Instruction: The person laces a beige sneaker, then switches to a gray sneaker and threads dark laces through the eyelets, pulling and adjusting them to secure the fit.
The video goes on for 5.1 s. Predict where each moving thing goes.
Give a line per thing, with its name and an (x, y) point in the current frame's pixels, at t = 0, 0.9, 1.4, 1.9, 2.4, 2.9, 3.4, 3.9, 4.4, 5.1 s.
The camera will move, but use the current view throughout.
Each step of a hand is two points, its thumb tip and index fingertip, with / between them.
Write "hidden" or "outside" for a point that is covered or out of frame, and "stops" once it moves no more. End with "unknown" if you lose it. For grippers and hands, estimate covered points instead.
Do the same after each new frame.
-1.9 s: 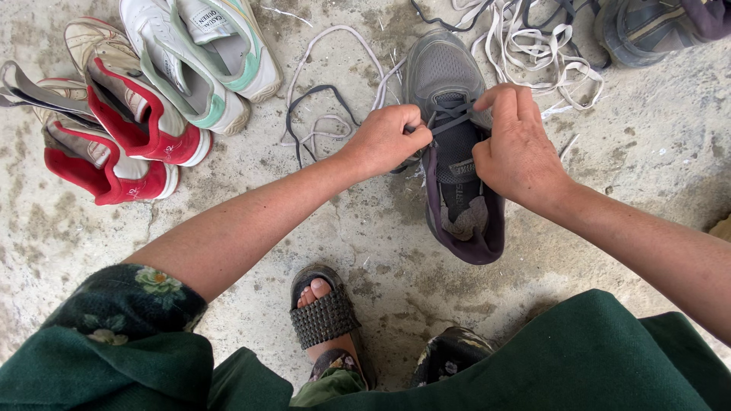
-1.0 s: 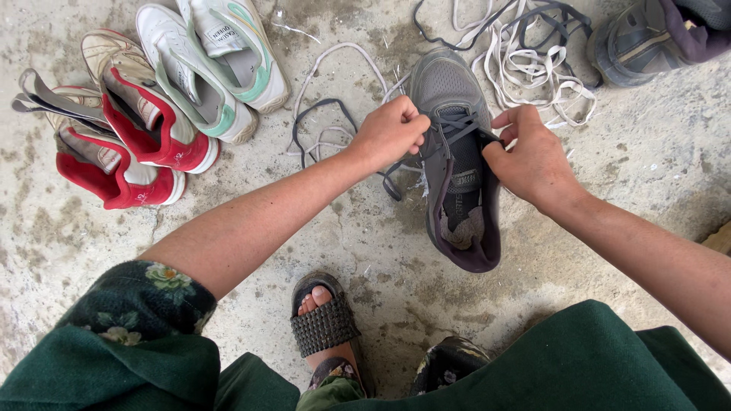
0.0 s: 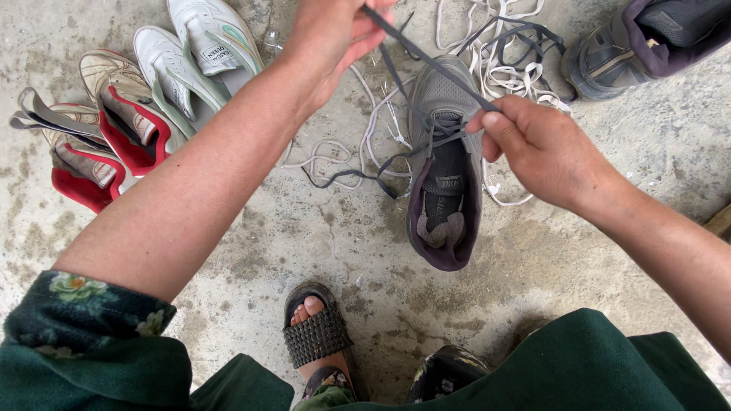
dark gray shoelace: (440, 114) (446, 125) (463, 133) (463, 131) (461, 133) (466, 135) (466, 134) (452, 138) (464, 137) (456, 138)
left hand: (370, 2)/(382, 17) (469, 130)/(461, 138) (464, 150)/(455, 155) (462, 146)/(449, 151) (465, 152)/(451, 158) (467, 152)/(460, 149) (428, 151)/(430, 117) (428, 167)/(415, 109) (416, 160)/(410, 116) (420, 159)/(411, 130)
right hand: (490, 119)/(477, 131) (478, 137)/(491, 149) (491, 166)/(489, 153) (493, 165)/(489, 154) (492, 165)/(489, 153) (483, 140)/(484, 146) (599, 126)/(619, 128) (484, 156)/(492, 119) (590, 152)/(599, 157) (509, 154)/(516, 151)

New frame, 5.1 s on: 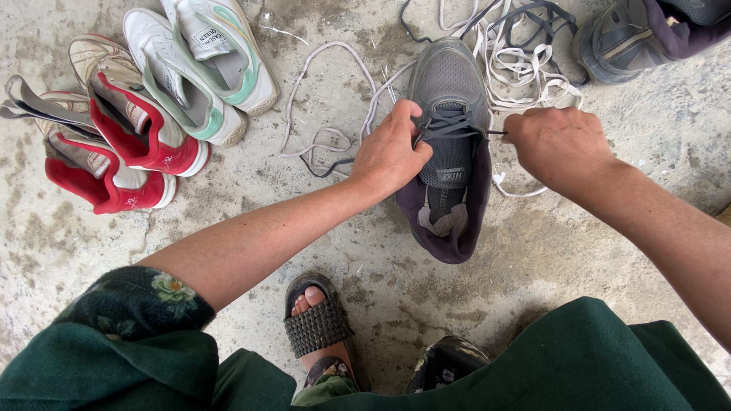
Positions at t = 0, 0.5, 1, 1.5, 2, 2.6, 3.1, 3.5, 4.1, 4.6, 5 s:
dark gray shoelace: (459, 126) (458, 120) (464, 123) (463, 126) (463, 125) (473, 128) (480, 133) (478, 129) (476, 130) (478, 132) (469, 122)
left hand: (422, 147)/(412, 117) (431, 141)/(430, 112) (437, 129)/(439, 123) (438, 149)/(435, 127) (437, 136)/(445, 122) (461, 141)/(461, 126) (462, 135)/(462, 124) (464, 135)/(462, 128) (464, 136)/(457, 132) (456, 138)/(460, 129) (425, 127)/(448, 117)
right hand: (513, 142)/(521, 139) (507, 156)/(522, 133) (489, 138)/(496, 138) (492, 134)/(501, 135) (484, 128)/(488, 136) (484, 131)/(488, 137) (485, 131)/(487, 139) (484, 127)/(491, 128) (488, 138)/(490, 133) (491, 129)/(495, 138) (490, 133)/(501, 136)

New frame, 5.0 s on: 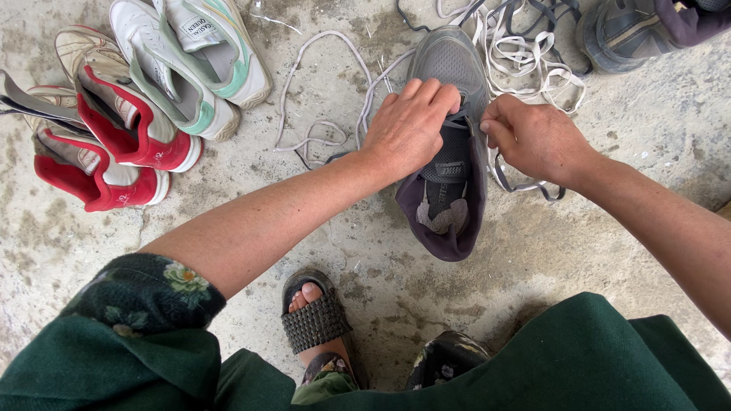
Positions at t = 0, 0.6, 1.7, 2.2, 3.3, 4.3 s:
dark gray shoelace: (468, 119) (504, 94) hidden (443, 119) (448, 100) (426, 118)
left hand: (424, 124)/(448, 114) (491, 103)/(501, 76) (437, 159)/(410, 147) (424, 152)/(427, 138) (427, 126)/(433, 125) (365, 128)/(357, 132)
right hand: (490, 130)/(501, 133) (531, 84)/(550, 102) unknown

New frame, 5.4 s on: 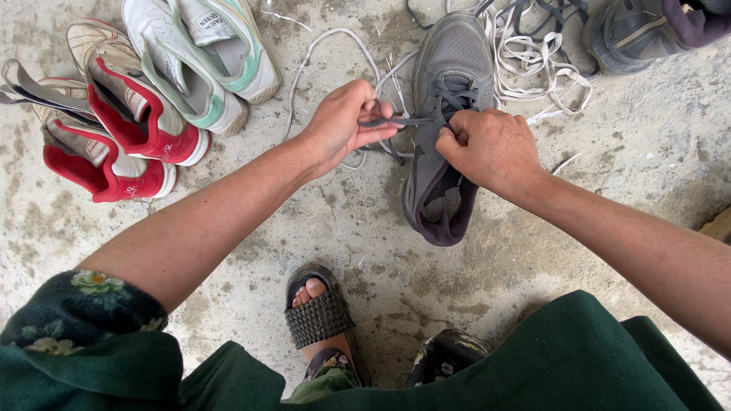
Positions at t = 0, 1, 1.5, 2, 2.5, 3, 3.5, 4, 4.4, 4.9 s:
dark gray shoelace: (432, 114) (442, 110) (437, 112) (429, 116) (459, 95) (445, 107) (448, 99) (480, 102) (461, 106) (456, 101)
left hand: (375, 98)/(373, 104) (410, 147)/(411, 105) (407, 124)/(413, 124) (416, 65)/(401, 86) outside/(478, 1) (409, 49)/(383, 78) (436, 28)/(413, 36) (480, 107)/(471, 123) (459, 126)/(457, 128) (454, 134)/(452, 136)
right hand: (449, 136)/(467, 154) (480, 156)/(495, 130) (472, 129)/(495, 121) (482, 109)/(492, 108) (483, 90)/(473, 104) (495, 112)/(497, 110) (504, 105)/(514, 106) (487, 112)/(502, 119) (465, 145)/(491, 134) (495, 137)/(485, 134)

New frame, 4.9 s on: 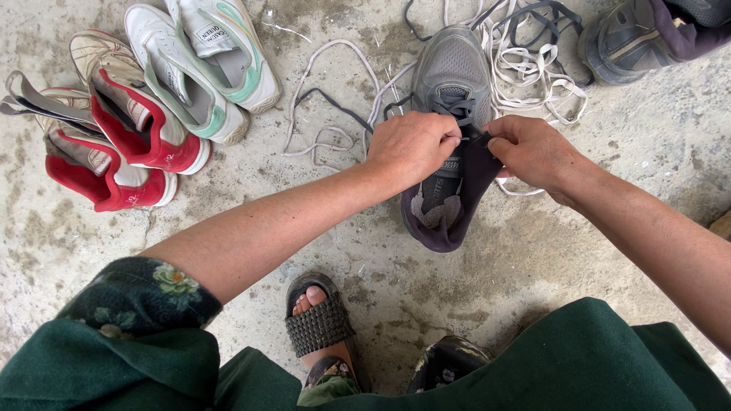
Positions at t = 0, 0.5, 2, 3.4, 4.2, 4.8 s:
gray sneaker with purple lining: (455, 148) (454, 149) (447, 135) (448, 141) stops
dark gray shoelace: (457, 110) (459, 109) (464, 116) (463, 116) (455, 118) (464, 124)
left hand: (455, 142)/(453, 143) (458, 135)/(455, 139) (412, 139)/(395, 118) (427, 123)/(440, 115) (431, 114)/(419, 126) (424, 148)/(397, 141)
right hand: (495, 145)/(485, 142) (492, 142)/(487, 137) (645, 131)/(671, 135) (486, 148)/(492, 143) (488, 144)/(493, 141) (565, 128)/(584, 119)

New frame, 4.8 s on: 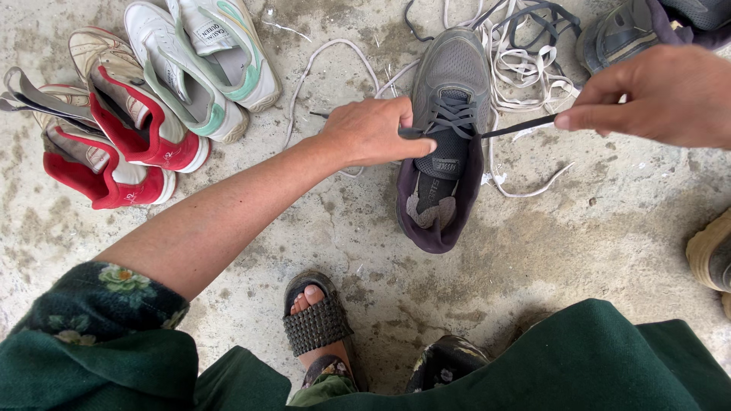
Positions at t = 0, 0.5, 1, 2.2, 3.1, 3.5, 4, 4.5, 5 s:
gray sneaker with purple lining: (447, 142) (457, 121) (457, 119) (457, 124) (457, 124) (457, 133) (460, 121) stops
dark gray shoelace: (466, 123) (489, 101) (487, 102) (477, 90) (478, 90) (472, 96) (453, 101) (434, 106) (459, 101)
left hand: (425, 147)/(398, 140) (419, 128)/(425, 116) (419, 126)/(415, 127) (435, 131)/(441, 126) (435, 119)/(443, 127) (432, 134)/(439, 133) (383, 100)/(391, 103) (333, 60)/(333, 63) (430, 125)/(408, 138)
right hand: (567, 127)/(587, 119) (605, 3)/(573, 40) outside/(572, 8) (464, 121)/(463, 116) (460, 125)/(468, 119) (453, 139)/(461, 128) (459, 148)/(461, 132) (468, 164)/(466, 159) (479, 145)/(495, 113)

